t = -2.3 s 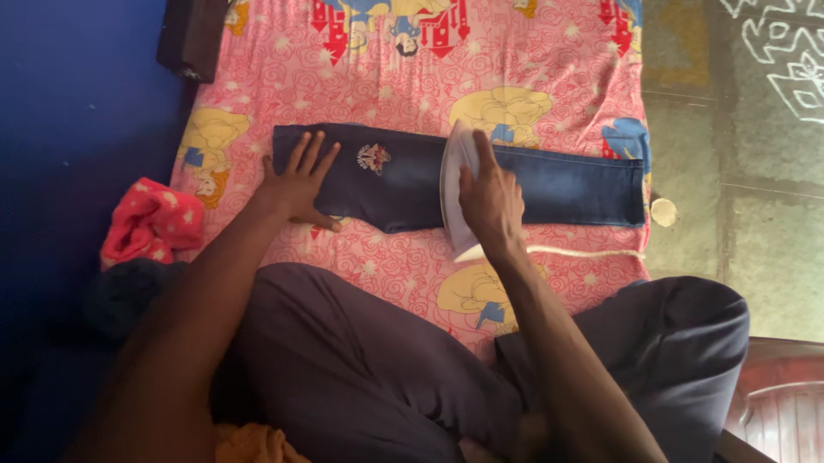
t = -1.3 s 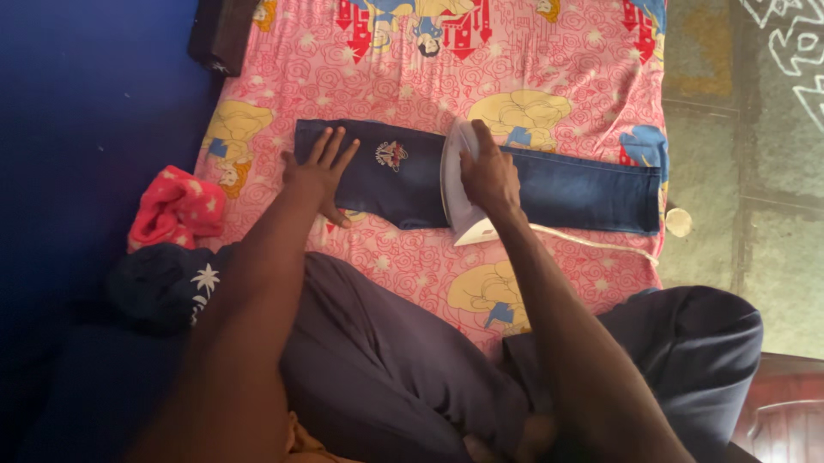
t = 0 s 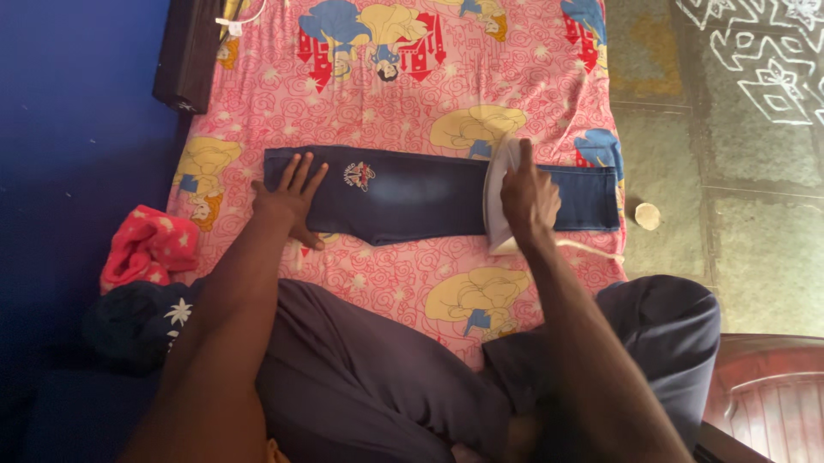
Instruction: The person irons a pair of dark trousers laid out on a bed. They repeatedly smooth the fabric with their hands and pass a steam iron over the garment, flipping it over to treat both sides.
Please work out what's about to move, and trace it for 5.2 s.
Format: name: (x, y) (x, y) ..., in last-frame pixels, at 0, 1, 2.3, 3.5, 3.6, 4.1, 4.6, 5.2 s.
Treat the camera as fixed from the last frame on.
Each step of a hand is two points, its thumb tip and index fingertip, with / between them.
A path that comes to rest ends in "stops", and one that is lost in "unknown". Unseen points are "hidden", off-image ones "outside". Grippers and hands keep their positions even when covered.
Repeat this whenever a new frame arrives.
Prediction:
white steam iron: (507, 197) (560, 217) (597, 205) (591, 196) (591, 197) (541, 206) (545, 192) (552, 187)
left hand: (316, 253)/(322, 166) (316, 254)/(322, 167) (314, 253)/(320, 167) (315, 252)/(321, 165) (316, 252)/(322, 165) (317, 251)/(322, 164) (320, 253)/(323, 165) (344, 217)/(326, 169)
right hand: (505, 169)/(522, 139) (563, 192)/(580, 161) (602, 179)/(613, 151) (599, 164)/(615, 138) (601, 165)/(616, 141) (544, 179)/(562, 149) (546, 164)/(564, 135) (561, 168)/(572, 128)

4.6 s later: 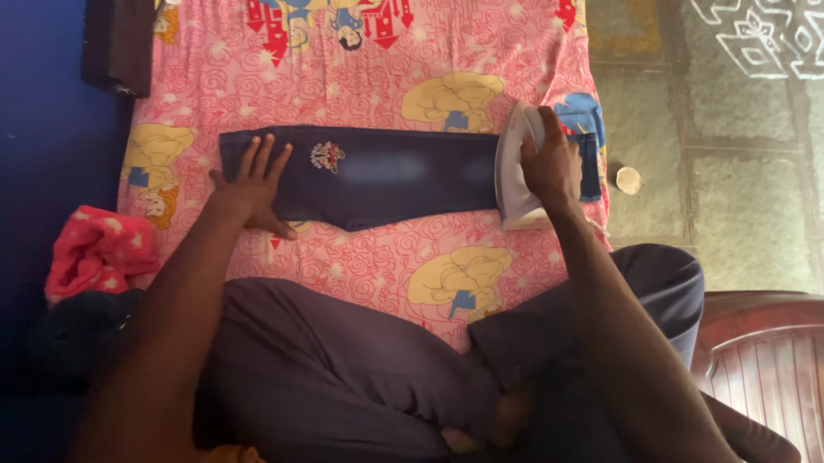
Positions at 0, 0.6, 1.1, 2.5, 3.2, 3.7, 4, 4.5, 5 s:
white steam iron: (523, 167) (531, 162) (532, 159) (484, 202) (371, 209) (453, 207) (443, 167) (436, 212) (434, 211)
left hand: (291, 242)/(288, 147) (314, 203)/(291, 151) (325, 206)/(299, 148) (261, 186)/(230, 180) (259, 206)/(242, 190) (260, 210)/(253, 190) (259, 209)/(253, 193) (261, 211)/(247, 210) (258, 208)/(254, 190)
right hand: (524, 137)/(541, 106) (539, 142)/(550, 98) (541, 141)/(550, 100) (488, 199)/(452, 164) (371, 211)/(331, 174) (458, 196)/(471, 151) (449, 148)/(451, 103) (430, 202)/(413, 159) (431, 190)/(442, 152)

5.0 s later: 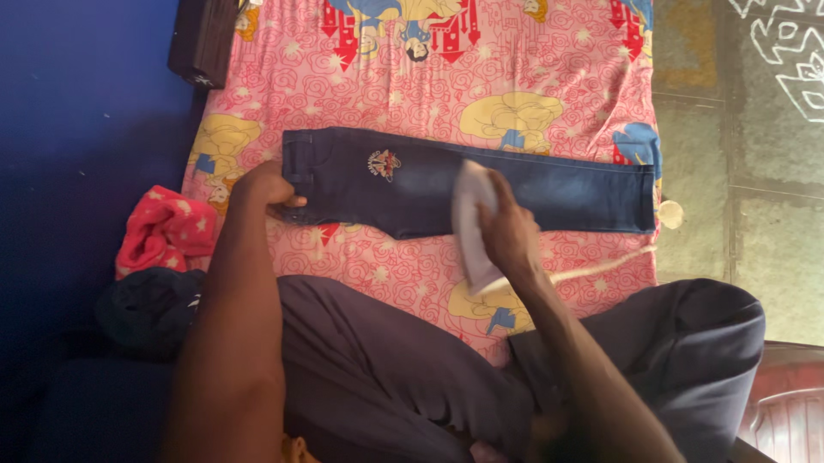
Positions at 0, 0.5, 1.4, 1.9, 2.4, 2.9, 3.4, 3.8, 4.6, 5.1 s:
white steam iron: (479, 226) (540, 189) (609, 229) (630, 215) (626, 216) (607, 213) (570, 227) (534, 220) (530, 201) (511, 198)
left hand: (300, 204)/(297, 185) (296, 202)/(287, 184) (293, 208)/(278, 194) (291, 204)/(281, 193) (292, 203)/(270, 184) (290, 199)/(272, 189) stops
right hand: (479, 206)/(493, 170) (540, 161)/(559, 132) (617, 204)/(636, 174) (638, 179)/(648, 158) (641, 183)/(654, 164) (619, 173)/(636, 155) (585, 194)/(608, 169) (535, 194)/(554, 162) (533, 171)/(553, 143) (510, 169)/(521, 138)

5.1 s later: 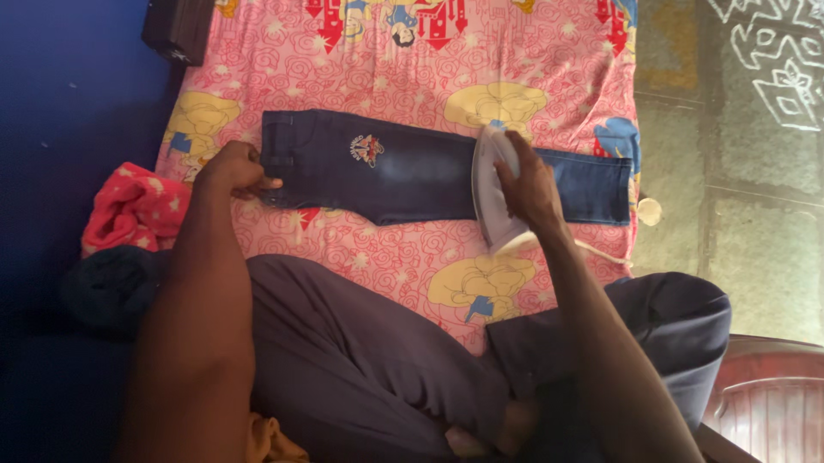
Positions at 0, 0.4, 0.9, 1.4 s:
white steam iron: (498, 190) (482, 189) (455, 187) (433, 170)
right hand: (498, 160)/(510, 130) (478, 160)/(486, 128) (445, 156)/(454, 120) (426, 135)/(446, 108)

